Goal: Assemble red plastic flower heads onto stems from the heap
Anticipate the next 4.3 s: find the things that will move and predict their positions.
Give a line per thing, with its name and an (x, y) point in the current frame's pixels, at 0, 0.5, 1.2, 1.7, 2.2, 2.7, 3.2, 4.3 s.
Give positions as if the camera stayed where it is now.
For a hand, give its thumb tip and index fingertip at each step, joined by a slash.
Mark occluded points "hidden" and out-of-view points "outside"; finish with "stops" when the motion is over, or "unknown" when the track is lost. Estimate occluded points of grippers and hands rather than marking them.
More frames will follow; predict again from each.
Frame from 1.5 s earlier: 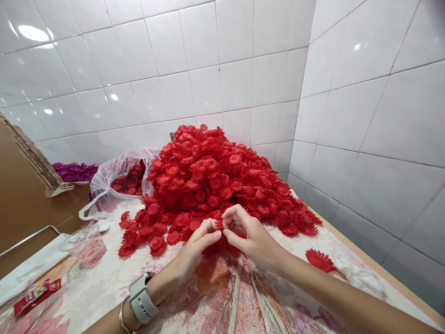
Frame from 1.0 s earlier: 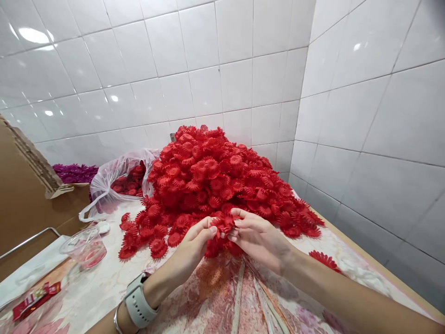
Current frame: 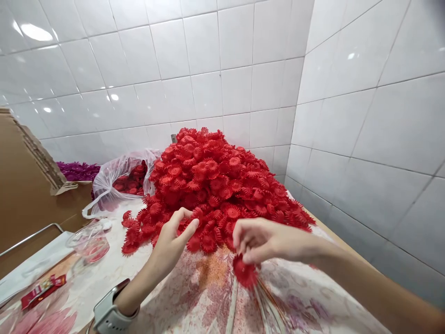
red plastic flower head: (244, 270) (223, 258) stops
left hand: (197, 219)/(194, 226) (212, 211)/(214, 217) (219, 230)/(223, 222) (222, 228)/(222, 244) (221, 232)/(228, 224) (220, 233)/(227, 224) (225, 234)/(228, 236) (213, 221)/(215, 227)
right hand: (245, 267)/(240, 252) (224, 230)/(220, 234) (227, 216)/(231, 205) (229, 229)/(227, 226) (227, 218)/(234, 214) (226, 222)/(232, 216) (224, 232)/(228, 221) (228, 219)/(233, 212)

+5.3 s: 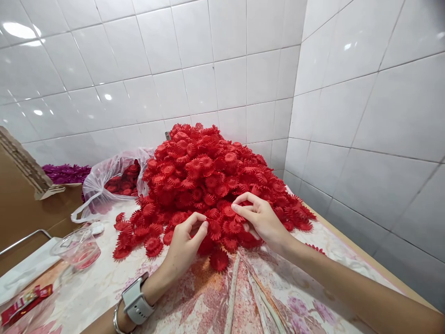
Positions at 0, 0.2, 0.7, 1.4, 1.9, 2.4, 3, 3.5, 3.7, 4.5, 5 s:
left hand: (208, 223)/(209, 229) (218, 229)/(219, 242) (216, 231)/(221, 238) (202, 214)/(204, 218) (216, 230)/(223, 235) (222, 234)/(229, 242) (223, 235)/(230, 242) (195, 213)/(198, 216) (191, 209)/(193, 215) (226, 241)/(227, 245) (194, 209)/(192, 215)
right hand: (230, 204)/(236, 207) (226, 212)/(226, 209) (222, 223)/(226, 217) (233, 205)/(243, 205) (223, 222)/(227, 212) (224, 222)/(225, 217) (220, 223)/(227, 218) (224, 220)/(224, 212) (237, 210)/(242, 202) (218, 228)/(223, 220) (228, 214)/(230, 207)

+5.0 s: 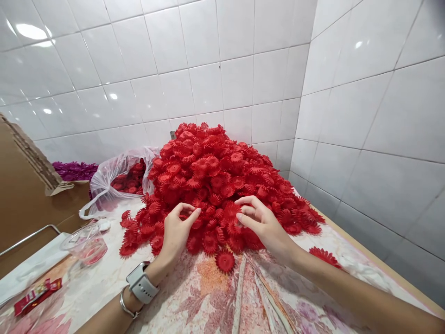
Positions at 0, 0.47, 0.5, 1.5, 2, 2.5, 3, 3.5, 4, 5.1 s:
red plastic flower head: (225, 261) (225, 261) (225, 261) (224, 235) (224, 239) (226, 232) (228, 228) (228, 227) (228, 225) (227, 236)
left hand: (200, 208)/(197, 214) (220, 223)/(222, 225) (219, 223)/(221, 227) (224, 230)/(225, 231) (234, 246)/(235, 238) (226, 233)/(228, 242) (223, 228)/(228, 227) (225, 231)/(231, 226) (225, 232)/(228, 226) (227, 249)/(224, 257)
right hand: (235, 214)/(237, 207) (229, 225)/(225, 216) (229, 226)/(225, 217) (228, 224)/(229, 216) (225, 231)/(227, 218) (226, 234)/(223, 227) (226, 227)/(222, 211) (228, 223)/(234, 217) (229, 224)/(233, 216) (247, 208)/(238, 191)

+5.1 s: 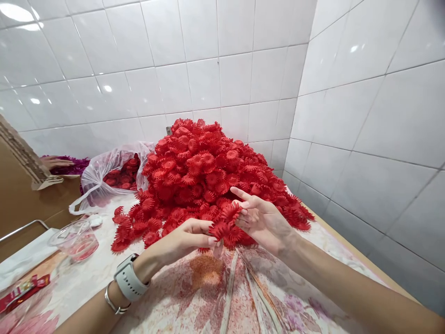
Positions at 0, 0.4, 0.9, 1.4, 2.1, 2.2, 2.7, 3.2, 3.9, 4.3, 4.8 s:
red plastic flower head: (220, 232) (221, 273) (229, 275) stops
red plastic flower head: (232, 212) (261, 195) hidden hidden hidden hidden hidden hidden hidden hidden hidden
left hand: (220, 244)/(217, 252) (218, 279)/(212, 282) (225, 203)/(225, 220) (219, 215)/(204, 248) (215, 222)/(213, 245) (214, 221)/(213, 244) (223, 221)/(219, 247) (216, 218)/(216, 224) (209, 213)/(210, 212) (221, 227)/(212, 243) (228, 257)/(213, 268)
right hand: (240, 204)/(232, 187) (269, 190)/(262, 174) (217, 223)/(210, 213) (225, 213)/(225, 211) (236, 203)/(238, 196) (237, 199)/(244, 193) (219, 222)/(224, 216) (221, 218)/(222, 210) (240, 210)/(231, 203) (238, 202)/(236, 191) (342, 216)/(340, 215)

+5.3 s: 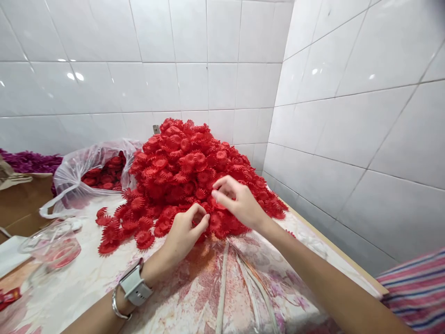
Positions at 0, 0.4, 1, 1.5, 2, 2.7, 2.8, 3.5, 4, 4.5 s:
red plastic flower head: (204, 228) (204, 213) (210, 208) (211, 207) (209, 211) (206, 215) (208, 216) (211, 213) (210, 212) (196, 229)
red plastic flower head: hidden hidden hidden hidden hidden hidden hidden (229, 192) (224, 197) (292, 181)
left hand: (210, 216)/(210, 224) (205, 209)/(208, 209) (209, 211)/(214, 206) (210, 213)/(215, 207) (213, 213)/(210, 215) (208, 220)/(208, 210) (207, 219)/(208, 209) (217, 221)/(217, 208) (212, 220)/(211, 204) (195, 236)/(195, 214)
right hand: (214, 192)/(215, 190) (210, 207)/(212, 200) (210, 201)/(214, 199) (210, 205)/(214, 200) (208, 211)/(211, 204) (210, 218)/(208, 209) (211, 217)/(212, 203) (233, 182)/(232, 172) (222, 185)/(223, 179) (293, 159)/(296, 162)

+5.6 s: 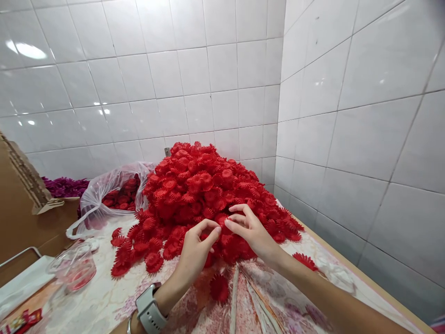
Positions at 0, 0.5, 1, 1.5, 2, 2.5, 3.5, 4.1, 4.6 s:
red plastic flower head: (219, 288) (219, 288) (219, 288) (219, 288) (223, 239) (219, 236) (224, 233) (228, 232) (229, 236)
left hand: (223, 228)/(223, 233) (227, 232)/(224, 236) (223, 231)/(223, 239) (201, 217)/(197, 222) (224, 231)/(222, 241) (218, 223)/(222, 244) (214, 223)/(217, 228) (226, 232)/(227, 241) (227, 233)/(225, 246)
right hand: (226, 218)/(232, 212) (224, 226)/(226, 222) (226, 232)/(221, 222) (219, 244)/(225, 236) (229, 230)/(229, 224) (223, 236)/(223, 227) (228, 224)/(229, 222) (225, 229)/(224, 239) (227, 227)/(236, 249)

